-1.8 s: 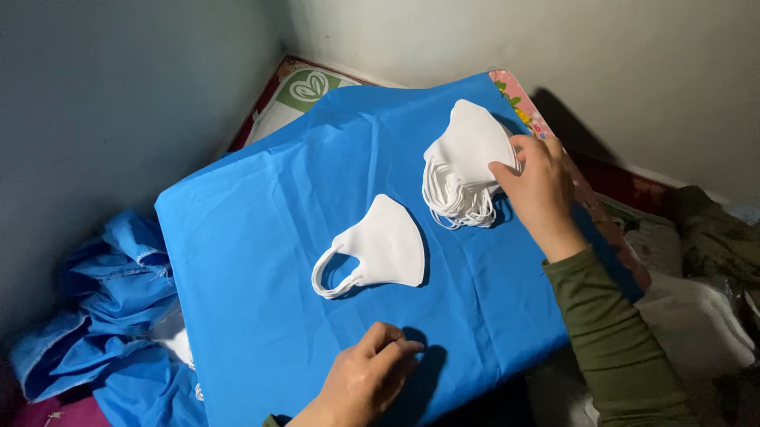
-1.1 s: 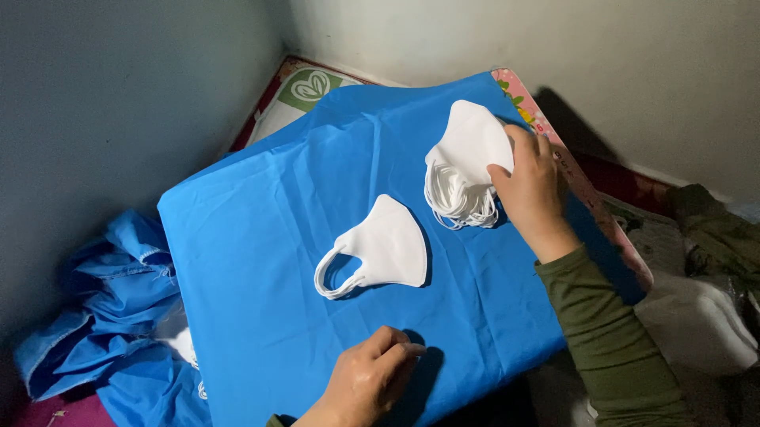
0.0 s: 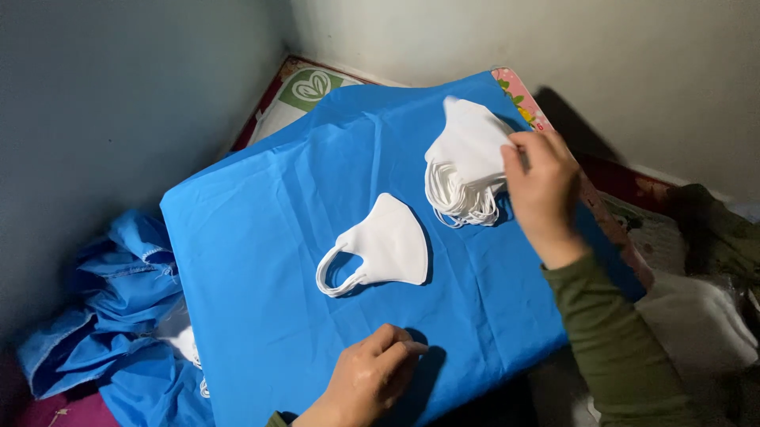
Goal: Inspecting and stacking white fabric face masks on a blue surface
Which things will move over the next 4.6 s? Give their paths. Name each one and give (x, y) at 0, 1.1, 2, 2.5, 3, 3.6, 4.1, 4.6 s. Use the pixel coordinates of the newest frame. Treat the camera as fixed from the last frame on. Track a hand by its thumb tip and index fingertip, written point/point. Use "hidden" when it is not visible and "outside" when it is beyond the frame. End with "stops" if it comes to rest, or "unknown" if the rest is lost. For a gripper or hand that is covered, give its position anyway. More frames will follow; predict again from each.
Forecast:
white fabric face mask: (471, 142) (388, 242) (390, 247) (390, 247) (390, 247) hidden hidden hidden
white fabric face mask: hidden (480, 146) (480, 146) (478, 146) (482, 145) (410, 233) (389, 242) (387, 243)
left hand: (411, 358)/(425, 348) (333, 255)/(335, 242) (394, 337)/(390, 310) (401, 342)/(403, 330) (400, 344)/(405, 332) (353, 260)/(344, 218) (335, 255)/(339, 240) (331, 262)/(334, 246)
right hand: (509, 146)/(511, 143) (421, 253)/(409, 231) (498, 185)/(497, 169) (493, 178)/(517, 155) (500, 174)/(520, 117) (449, 263)/(439, 232) (418, 261)/(407, 238) (415, 266)/(408, 244)

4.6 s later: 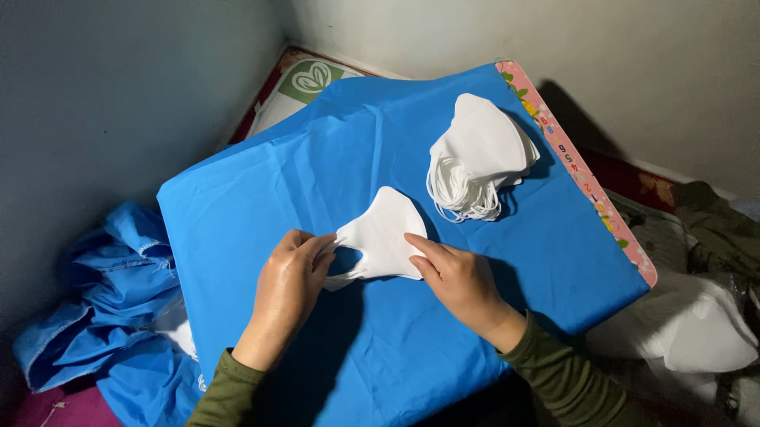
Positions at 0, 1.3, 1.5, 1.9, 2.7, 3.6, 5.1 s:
white fabric face mask: (483, 136) (478, 138) (477, 137) (474, 142) (399, 231) (382, 238) (387, 238)
left hand: (329, 255)/(333, 239) (390, 339)/(401, 326) (391, 338)/(401, 326) (388, 337)/(403, 327) (333, 239)/(330, 219) (325, 260)/(327, 244) (409, 362)/(413, 350)
right hand: (415, 259)/(407, 237) (493, 166)/(518, 135) (493, 166)/(516, 132) (511, 145)/(514, 142) (441, 235)/(438, 200) (419, 245)/(404, 229) (512, 148)/(518, 149)

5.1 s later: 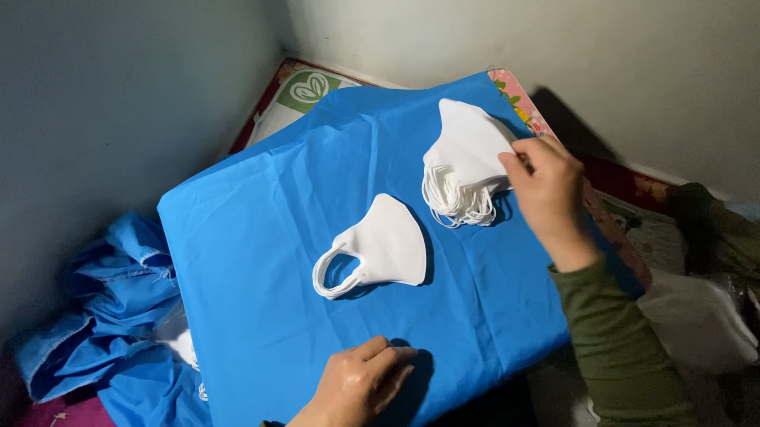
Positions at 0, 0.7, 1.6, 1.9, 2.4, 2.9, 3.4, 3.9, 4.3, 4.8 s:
white fabric face mask: (470, 142) (410, 221) (379, 242) (379, 242) (383, 241) (383, 241) (383, 241) (383, 241) hidden hidden
white fabric face mask: hidden (473, 143) (473, 143) (473, 143) (473, 143) (470, 142) (469, 141) (478, 151) (408, 217) (379, 239)
left hand: (408, 366)/(412, 353) (343, 247)/(344, 246) (323, 265)/(322, 247) (327, 263)/(320, 245) (402, 368)/(410, 355) (398, 358)/(411, 346) (397, 354)/(412, 343) (350, 292)/(349, 271) (346, 235)/(346, 216) (326, 254)/(331, 236)
right hand: (505, 153)/(511, 153) (457, 243)/(461, 187) (415, 262)/(402, 238) (414, 262)/(401, 239) (501, 164)/(518, 135) (490, 167)/(509, 148) (510, 150)/(515, 149) (532, 169)/(545, 167) (457, 230)/(463, 212) (414, 246)/(401, 227)

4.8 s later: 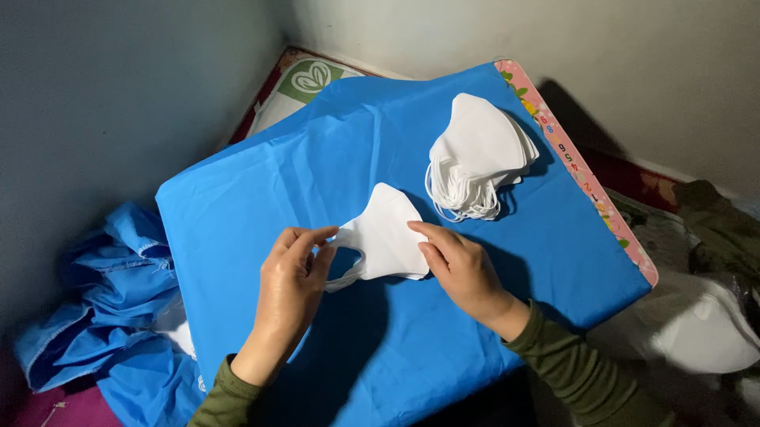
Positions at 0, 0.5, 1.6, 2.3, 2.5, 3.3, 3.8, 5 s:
white fabric face mask: (386, 235) (387, 234) (371, 229) (368, 240) (379, 234) (374, 224) (374, 224) hidden
white fabric face mask: (482, 135) (482, 135) (482, 135) (482, 135) (482, 135) (466, 131) (459, 130) (365, 229)
left hand: (331, 249)/(336, 231) (331, 262)/(331, 239) (318, 252)/(313, 223) (300, 254)/(303, 236) (315, 253)/(319, 234) (303, 236)/(311, 221) (300, 235)/(305, 217) (316, 249)/(318, 221)
right hand: (421, 242)/(408, 222) (426, 244)/(410, 228) (418, 243)/(395, 224) (416, 260)/(394, 234) (431, 251)/(404, 227) (483, 147)/(502, 114) (489, 136)/(498, 128) (403, 234)/(393, 206)

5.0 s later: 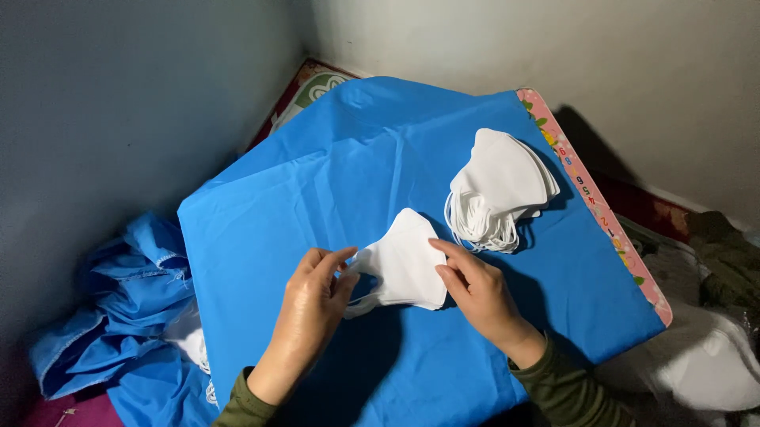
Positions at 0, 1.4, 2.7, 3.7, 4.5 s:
white fabric face mask: (501, 171) (503, 169) (437, 242) (405, 260) (409, 259)
left hand: (354, 278)/(356, 250) (420, 369)/(426, 358) (402, 283)/(371, 201) (350, 277)/(351, 252) (356, 284)/(344, 248)
right hand: (440, 268)/(432, 241) (526, 193)/(544, 159) (490, 256)/(495, 256) (440, 276)/(434, 251) (472, 259)/(468, 234)

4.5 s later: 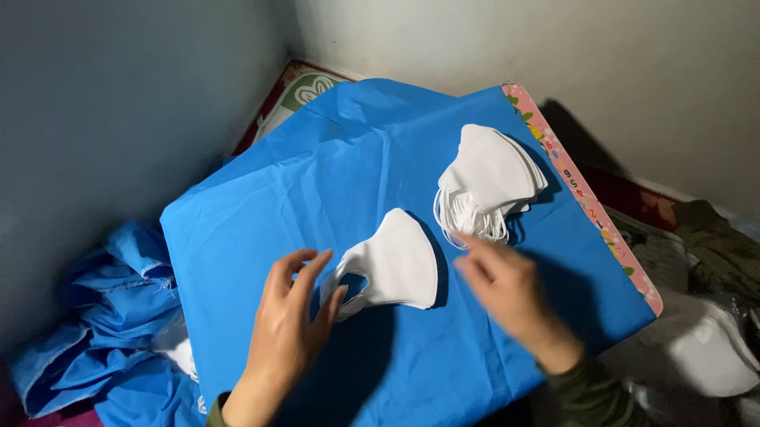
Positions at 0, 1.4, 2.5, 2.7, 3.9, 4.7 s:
white fabric face mask: (488, 167) (487, 169) (392, 261) stops
left hand: (343, 289)/(329, 253) (389, 363)/(400, 353) (340, 281)/(341, 256) (339, 289)/(333, 258) (404, 379)/(415, 364) (401, 379)/(416, 367)
right hand: (459, 260)/(455, 234) (525, 177)/(533, 175) (426, 275)/(415, 249) (425, 275)/(413, 252) (500, 188)/(518, 154) (526, 169)/(536, 170)

